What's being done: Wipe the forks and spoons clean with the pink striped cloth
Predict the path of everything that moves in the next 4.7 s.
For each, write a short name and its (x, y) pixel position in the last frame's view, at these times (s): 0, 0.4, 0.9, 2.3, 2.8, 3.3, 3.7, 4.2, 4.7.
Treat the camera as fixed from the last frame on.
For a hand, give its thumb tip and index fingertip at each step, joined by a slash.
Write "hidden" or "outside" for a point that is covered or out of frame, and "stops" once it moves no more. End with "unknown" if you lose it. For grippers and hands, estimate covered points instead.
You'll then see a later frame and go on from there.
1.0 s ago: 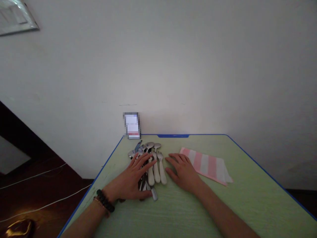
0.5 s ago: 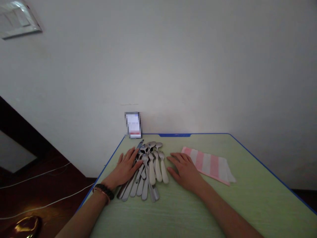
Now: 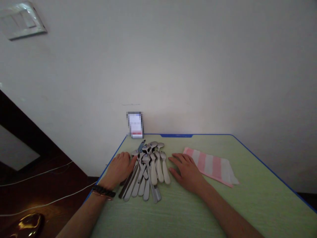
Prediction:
pink and white striped cloth: (212, 166) (212, 166) (212, 166) (212, 166) (212, 166) (212, 166) (212, 166) (201, 163) (199, 162)
long metal spoon: (142, 165) (140, 164) (138, 164) (135, 164) (135, 162) (134, 151) stops
left hand: (137, 157)/(131, 159) (135, 162)/(131, 164) (128, 165)/(125, 166) (135, 157)/(132, 162) (134, 152)/(133, 159) (140, 158)/(137, 146) (146, 163)/(148, 148) (151, 170)/(155, 153) (152, 171)/(154, 156)
right hand: (171, 168)/(169, 158) (171, 168)/(169, 158) (171, 168)/(169, 158) (171, 167)/(169, 158) (171, 168)/(169, 158) (171, 168)/(169, 158) (171, 168)/(169, 158) (167, 175)/(161, 163) (167, 170)/(164, 158)

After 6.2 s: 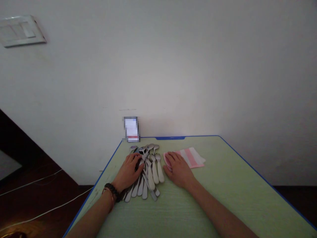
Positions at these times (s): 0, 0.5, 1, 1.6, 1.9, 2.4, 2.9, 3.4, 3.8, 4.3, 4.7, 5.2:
long metal spoon: (131, 152) (131, 152) (131, 152) (131, 152) (131, 152) (134, 155) (136, 157) (138, 159) (133, 165) (132, 163) stops
bunch of metal spoons: (140, 175) (140, 176) (142, 175) (141, 173) (141, 173) (141, 173) (141, 173) (141, 173) (141, 174) (141, 174) (144, 171) (147, 169)
left hand: (143, 163)/(144, 155) (142, 162)/(145, 156) (146, 163)/(143, 164) (147, 144)/(141, 150) (147, 140)/(137, 149) (141, 144)/(141, 142) (141, 162)/(140, 152) (139, 155)/(140, 151) (136, 158)/(135, 151) (141, 156)/(140, 148) (157, 166)/(150, 169) (161, 166)/(158, 161)

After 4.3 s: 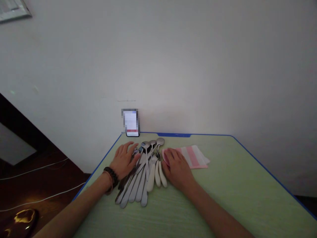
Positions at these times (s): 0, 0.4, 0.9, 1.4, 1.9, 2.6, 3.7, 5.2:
pink and white striped cloth: (187, 157) (187, 156) (188, 156) (188, 156) (188, 156) (188, 156) (188, 156) (200, 145)
white-handled fork: (161, 171) (161, 171) (161, 171) (161, 171) (161, 171) (161, 171) (161, 171) (176, 166)
pair of white-handled forks: (155, 173) (155, 173) (157, 176) (155, 174) (129, 152) (118, 166) (121, 164) (121, 164)
left hand: (139, 154)/(139, 145) (156, 166)/(148, 169) (161, 167)/(158, 161) (160, 162)/(158, 153) (137, 146)/(133, 151) (130, 154)/(128, 154) (166, 178)/(164, 168) (172, 176)/(177, 168)
right hand: (164, 161)/(164, 152) (175, 166)/(178, 152) (175, 166)/(178, 152) (175, 166)/(178, 152) (175, 165)/(178, 153) (175, 165)/(178, 152) (175, 164)/(177, 153) (204, 143)/(201, 148)

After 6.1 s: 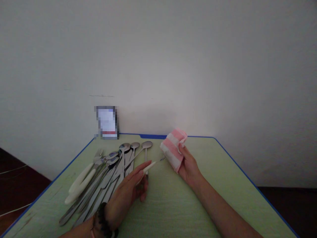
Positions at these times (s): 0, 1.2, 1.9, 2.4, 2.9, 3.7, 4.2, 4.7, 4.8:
pink and white striped cloth: (174, 148) (170, 157) (156, 162) (162, 154) (157, 162) (159, 163) (158, 167) (161, 159) (160, 161)
white-handled fork: (153, 164) (154, 168) (151, 178) (154, 169) (154, 171) (154, 180) (149, 186) (157, 179) (157, 180)
left hand: (144, 170)/(150, 163) (153, 177)/(155, 184) (156, 185)/(155, 192) (152, 177)/(153, 185) (155, 183)/(153, 193) (157, 189)/(153, 200) (157, 189)/(155, 200) (157, 190)/(158, 201) (155, 190)/(159, 198)
right hand: (179, 144)/(177, 143) (170, 151)/(163, 152) (159, 161)/(157, 156) (172, 147)/(166, 149) (163, 153)/(157, 158) (166, 151)/(160, 161) (157, 162)/(157, 164) (166, 151)/(161, 160) (164, 153)/(160, 161)

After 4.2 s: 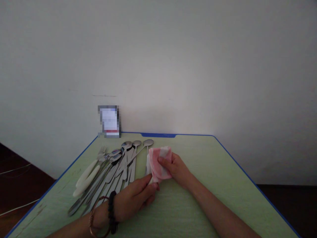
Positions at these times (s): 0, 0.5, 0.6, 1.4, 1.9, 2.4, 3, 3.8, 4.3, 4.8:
pink and white striped cloth: (159, 163) (162, 156) (161, 157) (162, 154) (162, 154) (160, 155) (165, 151) (164, 158) (169, 159) (176, 162)
white-handled fork: (151, 180) (159, 174) (158, 175) (161, 174) (161, 173) (160, 176) (161, 171) (155, 168) (157, 165) (157, 166)
left hand: (158, 183)/(157, 194) (158, 183)/(159, 194) (156, 183)/(160, 191) (161, 194)/(163, 189) (162, 199)/(165, 189) (161, 200)/(165, 189) (161, 192)/(161, 190) (160, 185)/(159, 183) (160, 187)/(160, 184) (161, 187)/(160, 186)
right hand: (158, 158)/(158, 160) (167, 148)/(162, 156) (165, 150)/(160, 158) (169, 146)/(162, 153) (169, 146)/(162, 152) (161, 154)/(158, 155) (172, 149)/(167, 146) (167, 151)/(164, 149) (173, 146)/(165, 151) (173, 150)/(168, 156)

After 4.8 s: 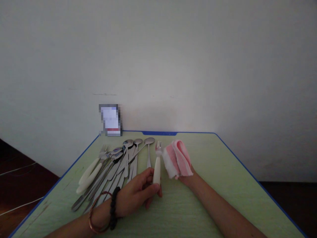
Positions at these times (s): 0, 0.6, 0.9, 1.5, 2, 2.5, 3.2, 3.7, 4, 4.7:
pink and white striped cloth: (177, 159) (166, 152) (165, 156) (163, 158) stops
white-handled fork: (158, 163) (161, 169) (159, 164) (158, 167) (159, 167) (158, 167) (159, 168) stops
left hand: (162, 183)/(161, 182) (159, 180)/(159, 189) (159, 177)/(160, 183) (160, 182)/(159, 188) (161, 181)/(159, 189) (158, 174)/(160, 182) (156, 173)/(160, 187) (156, 174)/(151, 199) (156, 173)/(150, 204) (158, 176)/(151, 203)
right hand: (174, 147)/(169, 153) (169, 148)/(168, 148) (170, 148)/(166, 146) (162, 153)/(161, 152) (165, 149)/(163, 150) (162, 155)/(162, 151) (163, 153)/(163, 147) (163, 155)/(163, 149) stops

